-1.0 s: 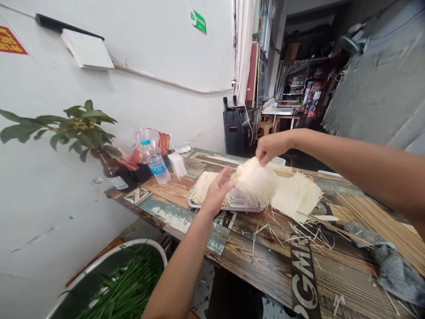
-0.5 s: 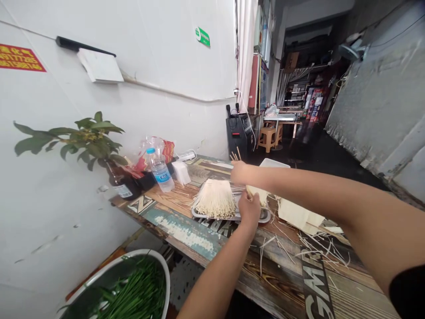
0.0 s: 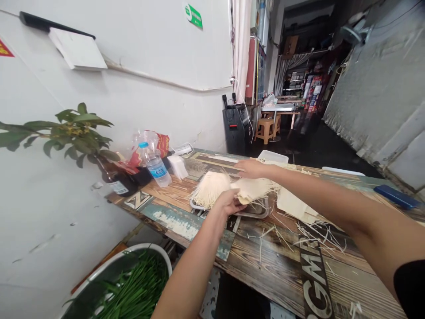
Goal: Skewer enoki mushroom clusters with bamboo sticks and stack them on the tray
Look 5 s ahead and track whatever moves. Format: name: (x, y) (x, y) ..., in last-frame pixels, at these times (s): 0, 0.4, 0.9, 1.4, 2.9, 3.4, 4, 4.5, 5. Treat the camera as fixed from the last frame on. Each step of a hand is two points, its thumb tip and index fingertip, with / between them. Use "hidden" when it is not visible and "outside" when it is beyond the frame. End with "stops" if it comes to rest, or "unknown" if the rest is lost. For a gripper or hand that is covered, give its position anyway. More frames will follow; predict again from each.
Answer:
first bunch of skewered enoki mushrooms: (252, 190) (247, 197) (249, 201) (246, 205) (246, 201) stops
second bunch of skewered enoki mushrooms: (294, 204) (294, 204) (294, 204) (294, 204) (324, 194) (323, 170) (257, 179) (276, 158) (266, 196)
left hand: (241, 189)/(244, 189) (240, 189)/(236, 187) (253, 213)/(231, 191) (233, 211)/(226, 195) (309, 161)/(312, 172) unknown
right hand: (237, 175)/(233, 170) (241, 191)/(246, 189) (234, 190)/(240, 188) (235, 192)/(239, 188) (335, 192)/(334, 188) (312, 202)/(299, 187) (274, 223)/(267, 200) (283, 164)/(277, 160) (272, 189)/(262, 186)

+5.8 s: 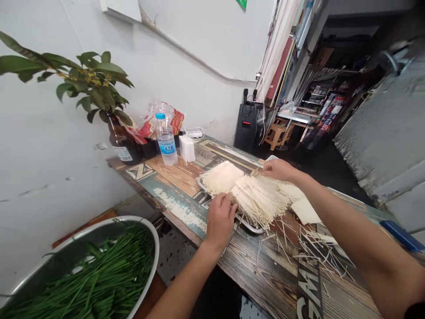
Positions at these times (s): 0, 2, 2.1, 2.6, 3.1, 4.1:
left hand: (235, 205)/(236, 196) (229, 204)/(233, 191) (221, 201)/(224, 190) (215, 201)/(218, 192) (215, 203)/(219, 193) (220, 203)/(223, 194)

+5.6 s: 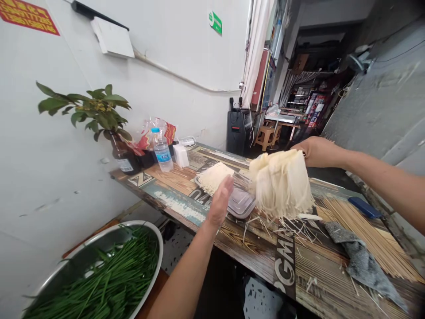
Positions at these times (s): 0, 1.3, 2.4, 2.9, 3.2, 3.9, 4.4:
single enoki mushroom skewer: hidden hidden (293, 193) (293, 193) (293, 191) (307, 203) (262, 179)
left hand: (228, 188)/(231, 175) (238, 189)/(233, 186) (232, 201)/(230, 186) (252, 210)/(256, 191) (263, 232)/(275, 216) (279, 219)/(265, 196) (252, 233)/(245, 220)

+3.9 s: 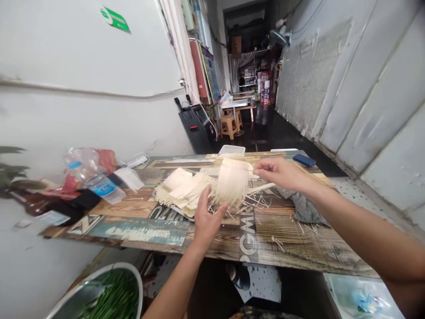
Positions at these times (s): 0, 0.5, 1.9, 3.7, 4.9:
single enoki mushroom skewer: (233, 181) (196, 174) (187, 184) hidden hidden
rectangular metal tray: (186, 198) (186, 198) (186, 198) (186, 198) (195, 197)
left hand: (225, 203)/(212, 187) (204, 226)/(202, 215) (178, 178)/(179, 176) (257, 166)/(251, 161) (201, 224)/(198, 220)
right hand: (255, 171)/(257, 177) (220, 164)/(220, 167) (191, 175)/(189, 175) (291, 189)/(295, 190) (297, 186)/(299, 189)

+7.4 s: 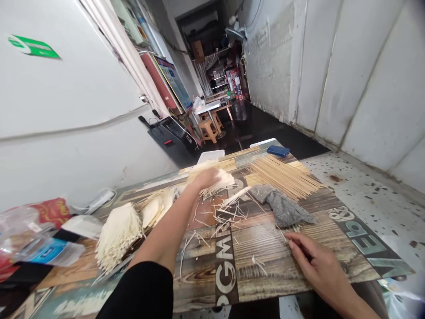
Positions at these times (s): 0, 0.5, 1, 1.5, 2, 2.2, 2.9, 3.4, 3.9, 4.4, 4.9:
flat enoki mushroom cluster: (217, 178) (216, 177) (212, 166) (180, 182) (240, 248) (243, 245) (247, 237) (246, 236) stops
single bamboo skewer: (282, 233) (281, 231) (282, 233) (283, 233) (303, 275) (307, 282) (298, 294) (302, 303) (300, 302) (298, 300) (284, 285)
left hand: (221, 177)/(219, 172) (220, 174)/(219, 171) (212, 166)/(209, 164) (183, 178)/(184, 174) (250, 236)/(251, 235) (263, 231)/(257, 209) (264, 252)/(253, 219) stops
right hand: (293, 244)/(285, 236) (293, 244)/(286, 237) (293, 244)/(285, 238) (295, 247)/(287, 240) (325, 300)/(310, 280) outside/(316, 290) outside outside outside outside outside/(299, 307)

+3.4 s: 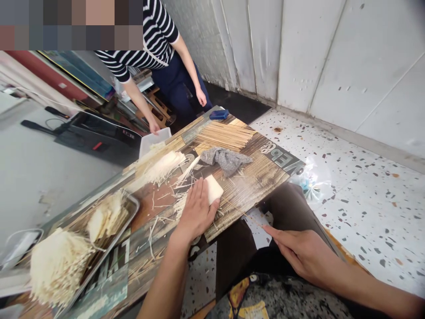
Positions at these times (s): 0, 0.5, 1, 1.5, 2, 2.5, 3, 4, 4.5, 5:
single bamboo skewer: (247, 215) (246, 215) (245, 216) (236, 212) (235, 210) stops
right hand: (281, 241)/(259, 229) (278, 242)/(257, 229) (278, 242)/(258, 228) (264, 236)/(247, 219) (266, 238)/(248, 221) (267, 238)/(252, 222) (266, 237)/(251, 220) unknown

